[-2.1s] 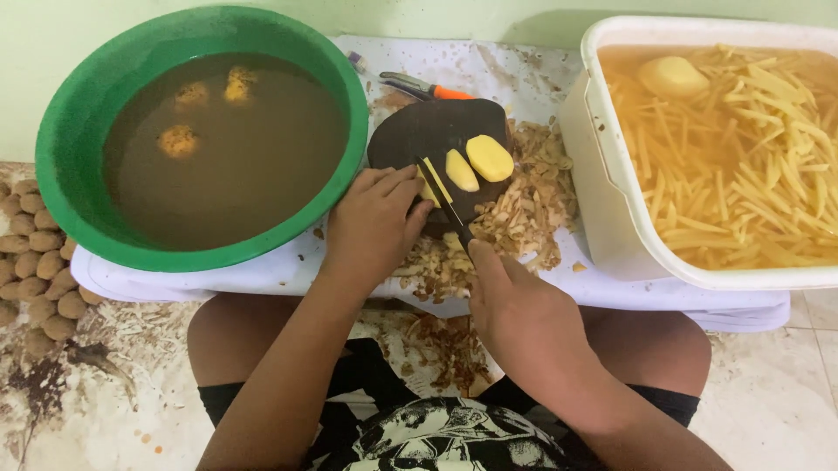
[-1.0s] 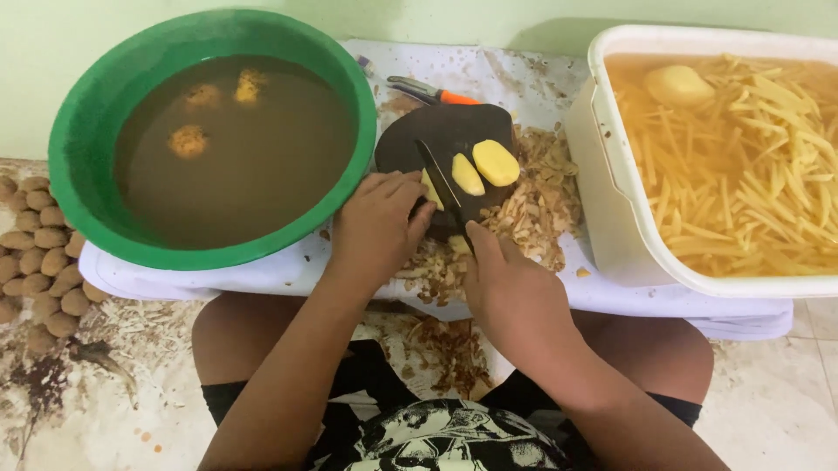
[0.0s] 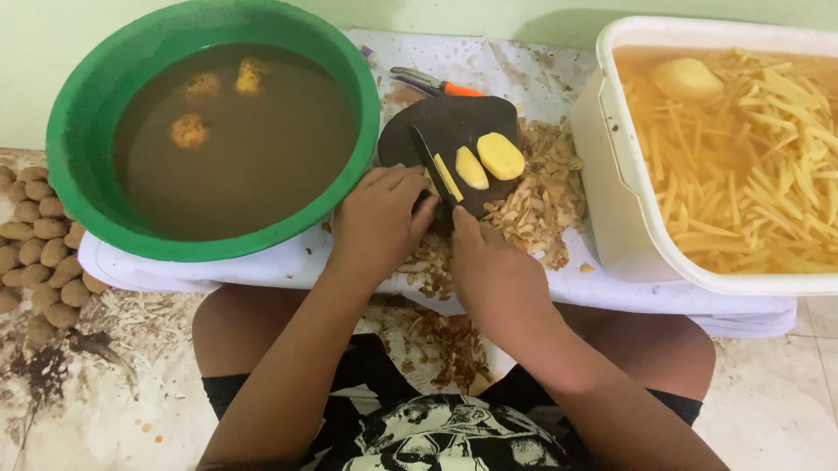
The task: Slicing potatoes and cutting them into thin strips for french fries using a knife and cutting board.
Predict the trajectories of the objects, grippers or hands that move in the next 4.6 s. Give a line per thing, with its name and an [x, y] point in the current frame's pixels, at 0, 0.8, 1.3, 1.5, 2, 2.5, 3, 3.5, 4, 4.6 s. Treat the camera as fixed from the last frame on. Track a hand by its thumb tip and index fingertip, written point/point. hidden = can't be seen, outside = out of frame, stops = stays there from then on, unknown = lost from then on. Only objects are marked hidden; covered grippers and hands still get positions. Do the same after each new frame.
black-handled kitchen knife: [437, 182] [477, 197] [482, 200] [481, 198] [465, 194] [468, 190] [457, 215] [460, 228] [465, 214] [476, 201]
left hand: [434, 196]/[425, 182] [432, 201]/[450, 178] [430, 204]/[452, 174] [429, 204]/[450, 175] [434, 196]/[443, 178] [431, 200]/[430, 181] [429, 208]/[435, 172] [428, 212]/[433, 175] [436, 207]/[430, 172] [442, 212]/[434, 176]
right hand: [465, 252]/[462, 209] [507, 259]/[509, 222] [517, 266]/[512, 229] [516, 263]/[509, 226] [490, 263]/[486, 218] [502, 255]/[493, 216] [491, 269]/[478, 230] [490, 296]/[481, 254] [498, 266]/[490, 231] [516, 253]/[505, 222]

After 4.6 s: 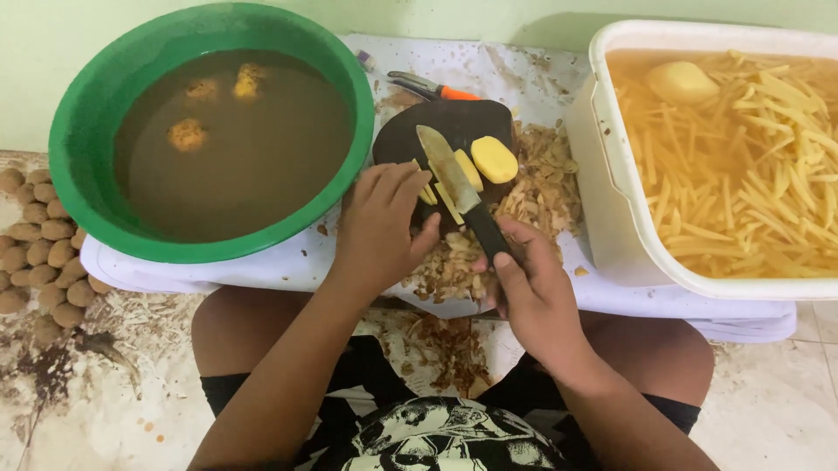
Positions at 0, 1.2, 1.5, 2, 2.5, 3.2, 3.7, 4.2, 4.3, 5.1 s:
black-handled kitchen knife: [469, 203] [451, 211] [448, 211] [450, 210] [456, 180] [482, 202] [467, 211] stops
peeled potato piece cut into thin strips: [436, 192] [435, 185] [436, 186] [437, 181] [438, 186] [434, 173] [435, 180] stops
left hand: [435, 214]/[428, 179] [437, 223]/[419, 180] [435, 224]/[430, 161] [435, 220]/[430, 160] [440, 225]/[430, 182] [459, 248]/[462, 220] [444, 236]/[440, 195] [435, 227]/[426, 177] stops
right hand: [508, 255]/[498, 224] [482, 273]/[476, 233] [479, 273]/[472, 233] [481, 273]/[474, 229] [490, 243]/[485, 196] [512, 267]/[509, 226] [502, 276]/[498, 232] [500, 278]/[496, 233] [498, 280]/[496, 234] [496, 275]/[486, 236]

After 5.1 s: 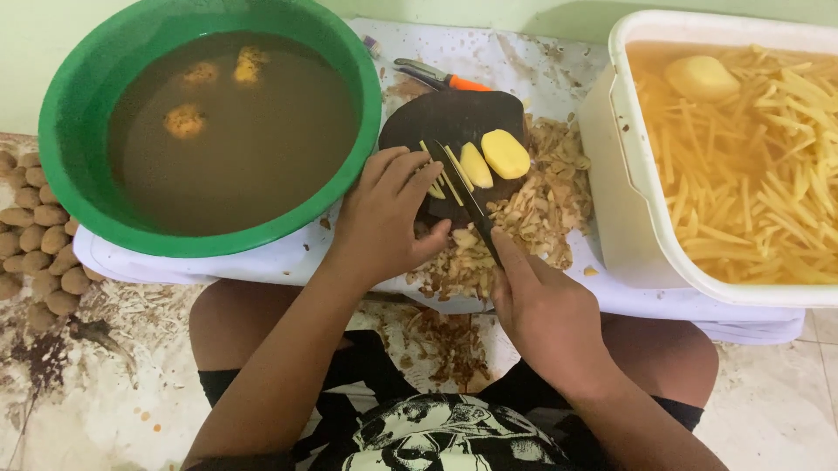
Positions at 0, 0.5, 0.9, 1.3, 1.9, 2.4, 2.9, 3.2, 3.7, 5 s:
black-handled kitchen knife: [470, 203] [469, 201] [466, 188] [469, 174] [454, 202] [449, 200] [446, 194] [474, 186] [490, 203] [487, 223]
left hand: [447, 222]/[438, 166] [441, 220]/[434, 169] [435, 219]/[431, 181] [434, 222]/[426, 186] [429, 221]/[425, 183] [431, 221]/[425, 183] [432, 228]/[431, 174] [436, 224]/[427, 177] [436, 201]/[432, 184] [432, 191]/[430, 176]
right hand: [504, 270]/[496, 230] [502, 269]/[490, 229] [501, 252]/[491, 210] [501, 238]/[491, 195] [492, 254]/[477, 214] [489, 255]/[474, 214] [476, 243]/[466, 199] [506, 247]/[502, 205] [522, 258]/[520, 222] [501, 273]/[512, 241]

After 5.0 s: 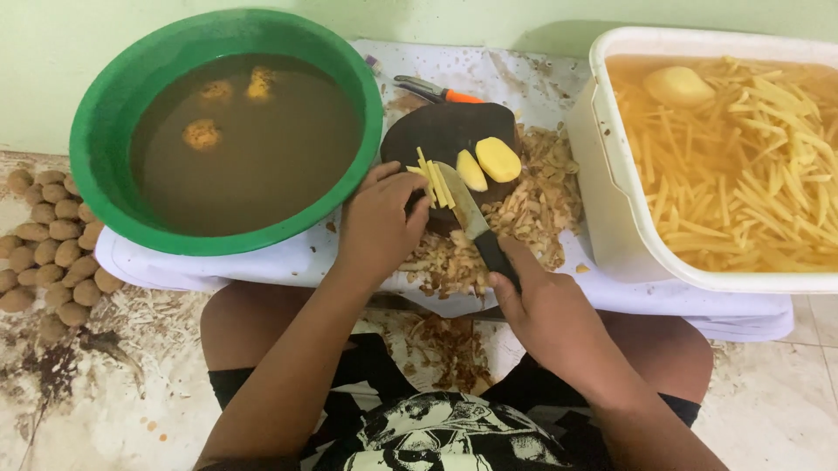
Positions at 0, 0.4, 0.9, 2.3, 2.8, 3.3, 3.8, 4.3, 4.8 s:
black-handled kitchen knife: [477, 226] [455, 213] [552, 212] [768, 197] [777, 200] [783, 201] [786, 198] [781, 203] [561, 229]
peeled potato piece cut into thin strips: [433, 181] [427, 168] [515, 147] hidden hidden hidden hidden hidden hidden
narrow peeled potato wedge: [471, 170] [471, 170] [471, 170] [471, 170] [471, 170] [471, 170] [471, 170] [475, 185] [433, 190]
left hand: [424, 198]/[422, 184] [426, 195]/[422, 179] [502, 166]/[513, 138] [557, 142]/[556, 150] [435, 209]/[445, 206] [543, 152]/[541, 141] [542, 115]/[545, 111] [482, 202]/[478, 139] [444, 211]/[441, 149]
right hand: [490, 273]/[501, 244] [478, 251]/[479, 229] [606, 283]/[590, 239] [808, 274]/[815, 241] [821, 281]/[822, 244] [824, 278]/[828, 246] [828, 278]/[829, 246] [824, 283]/[829, 251] [582, 313]/[606, 257]

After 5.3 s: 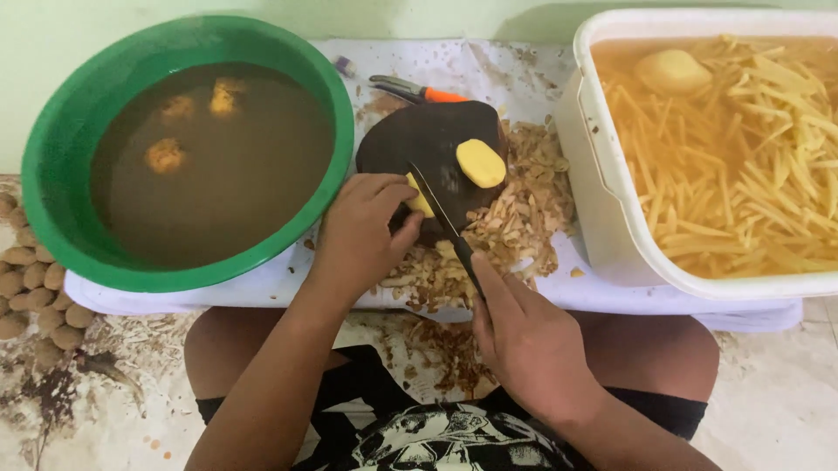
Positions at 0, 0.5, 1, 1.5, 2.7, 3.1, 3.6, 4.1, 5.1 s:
black-handled kitchen knife: [449, 229] [455, 236] [454, 238] [455, 240] [440, 228] [443, 237] [431, 216] [451, 216] [447, 240]
right hand: [485, 299]/[485, 253] [492, 305]/[489, 257] [490, 307]/[488, 260] [493, 312]/[486, 261] [477, 300]/[474, 255] [480, 312]/[477, 265] [459, 284]/[456, 242] [476, 280]/[475, 232] [477, 310]/[482, 263]

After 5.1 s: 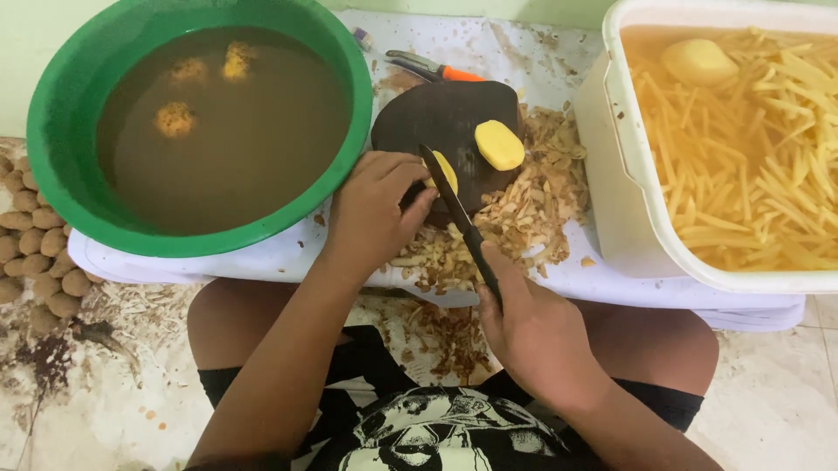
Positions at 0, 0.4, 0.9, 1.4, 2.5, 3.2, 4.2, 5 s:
black-handled kitchen knife: [462, 220] [447, 205] [455, 200] [496, 205] [475, 217] [460, 213] [476, 200] [470, 199]
left hand: [426, 195]/[425, 176] [424, 193]/[423, 179] [430, 189]/[421, 176] [440, 195]/[440, 162] [436, 198]/[428, 177] [431, 202]/[430, 147] [436, 201]/[443, 160] [433, 202]/[447, 134]
right hand: [489, 291]/[497, 244] [472, 280]/[476, 234] [477, 262]/[480, 218] [516, 275]/[527, 225] [497, 286]/[505, 236] [488, 282]/[490, 237] [499, 264]/[500, 221] [494, 266]/[495, 226]

